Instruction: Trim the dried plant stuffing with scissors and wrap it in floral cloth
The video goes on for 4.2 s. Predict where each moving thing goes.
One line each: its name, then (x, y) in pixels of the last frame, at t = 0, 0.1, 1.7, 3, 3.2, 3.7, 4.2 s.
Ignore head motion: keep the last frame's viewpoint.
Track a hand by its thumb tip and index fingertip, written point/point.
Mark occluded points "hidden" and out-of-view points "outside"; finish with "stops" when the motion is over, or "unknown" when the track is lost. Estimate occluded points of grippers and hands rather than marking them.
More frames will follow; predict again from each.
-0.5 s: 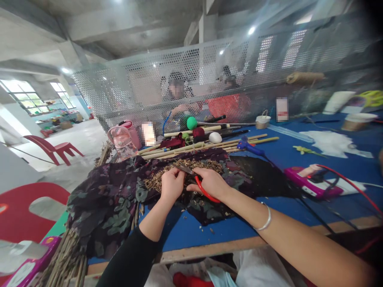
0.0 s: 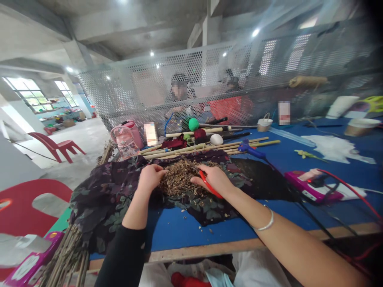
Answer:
left hand: (165, 172)/(163, 173) (151, 178)/(151, 175) (148, 187)/(150, 185) (190, 169)/(188, 171) (189, 168)/(189, 170) (187, 169)/(187, 170) (186, 170)/(188, 172)
right hand: (191, 179)/(197, 173) (194, 175)/(197, 170) (193, 178)/(196, 171) (188, 186)/(192, 171) stops

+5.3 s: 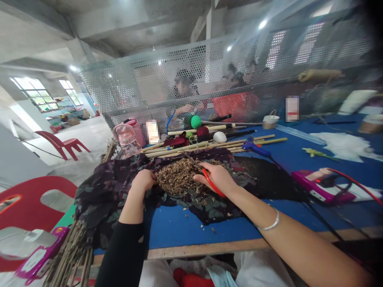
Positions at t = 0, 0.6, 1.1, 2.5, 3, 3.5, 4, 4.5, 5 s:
pile of dried plant stuffing: (179, 177) (180, 177) (181, 178) (188, 175) stops
left hand: (156, 184)/(157, 183) (167, 180)/(163, 170) (162, 170)/(166, 166) (188, 165)/(185, 164) (186, 165)/(177, 165) (182, 164)/(176, 161) (184, 166)/(176, 161) (183, 167)/(177, 163) (174, 161)/(172, 155)
right hand: (195, 175)/(199, 167) (194, 176)/(198, 168) (194, 176)/(198, 168) (192, 184)/(195, 168) (191, 181)/(198, 178) (192, 184)/(196, 169) (191, 182)/(199, 175) (196, 181)/(202, 178) (204, 178)/(208, 164)

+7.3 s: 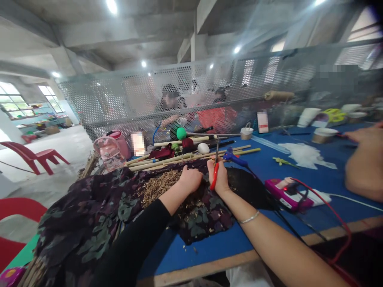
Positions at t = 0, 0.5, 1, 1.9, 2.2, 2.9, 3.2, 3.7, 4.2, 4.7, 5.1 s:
red-handled scissors: (216, 166) (213, 167) (208, 169) (206, 170) (206, 171) (199, 174) (197, 177) (196, 177) (199, 173) (200, 172) (195, 177)
pile of dried plant stuffing: (165, 186) (169, 186) (180, 188) (173, 187) (172, 184) (174, 190) (175, 188) (175, 190) (173, 187) (179, 188) (176, 190)
left hand: (200, 179)/(199, 180) (199, 203)/(202, 193) (175, 183)/(180, 181) (187, 219)/(186, 212) (186, 200)/(185, 201) (158, 179)/(159, 175) (162, 188)/(165, 175) (164, 183)/(167, 182) (180, 192)/(182, 190) (176, 187)/(179, 183) (165, 176)/(164, 174)
right hand: (208, 161)/(210, 158) (205, 162)/(207, 158) (199, 166)/(202, 160) (197, 169)/(200, 161) (197, 169)/(200, 161) (190, 174)/(193, 165) (187, 179)/(190, 168) (187, 179)/(190, 168) (190, 174)/(193, 165) (191, 172)/(194, 164) (186, 180)/(189, 169)

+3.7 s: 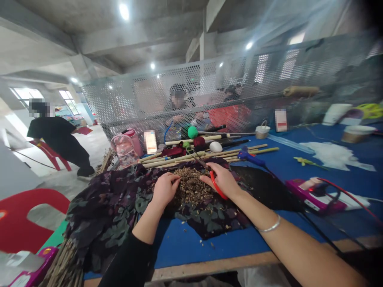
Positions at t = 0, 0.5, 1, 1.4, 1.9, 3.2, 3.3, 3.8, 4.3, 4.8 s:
red-handled scissors: (212, 175) (214, 171) (216, 169) (210, 174) (201, 184) (200, 187) (200, 189) (201, 187) (202, 189) (205, 187)
left hand: (179, 179)/(182, 179) (196, 188)/(198, 186) (191, 183)/(194, 180) (180, 173)/(179, 170) (178, 173)/(177, 168) (179, 175)/(177, 173) (180, 175)/(178, 174) (184, 175)/(182, 179) (184, 176)/(182, 175) (188, 176)/(185, 178)
right hand: (202, 176)/(205, 166) (205, 171)/(208, 162) (207, 169)/(210, 161) (202, 177)/(204, 166) (193, 198)/(194, 176) (191, 190)/(198, 188) (191, 192)/(197, 187) (191, 191)/(199, 190) (191, 190)/(199, 192) (194, 190)/(203, 193)

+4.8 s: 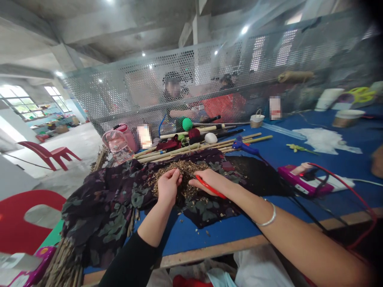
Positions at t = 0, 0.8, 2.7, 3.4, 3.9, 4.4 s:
red-handled scissors: (199, 179) (196, 179) (209, 171) (211, 164) (209, 164) (215, 159)
left hand: (182, 169)/(180, 171) (178, 168)/(175, 166) (168, 173)/(171, 168) (173, 175)/(171, 173) (174, 175)/(175, 175) unknown
right hand: (188, 183)/(198, 184) (186, 186)/(191, 171) (200, 180)/(202, 174) (201, 169)/(201, 165) (199, 169)/(200, 166) (205, 161)/(206, 158)

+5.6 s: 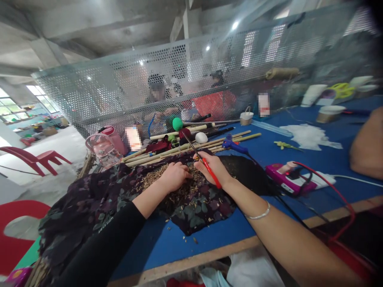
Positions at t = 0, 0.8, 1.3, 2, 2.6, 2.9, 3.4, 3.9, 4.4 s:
red-handled scissors: (204, 162) (193, 171) (183, 182) stops
pile of dried plant stuffing: (175, 183) (175, 182) (168, 182) stops
left hand: (187, 180)/(192, 180) (163, 171)/(164, 170) (166, 177)/(163, 171) (166, 179)/(158, 175) (165, 179)/(156, 178) (166, 179)/(156, 179) (163, 175)/(158, 173) (167, 176)/(163, 172) (168, 177)/(162, 175)
right hand: (192, 164)/(194, 158) (183, 177)/(186, 168) (175, 193)/(178, 176) (174, 195)/(178, 178) (175, 193)/(182, 183) (175, 190)/(183, 184) (175, 194)/(177, 176) (174, 191)/(178, 176) (175, 190)/(181, 180)

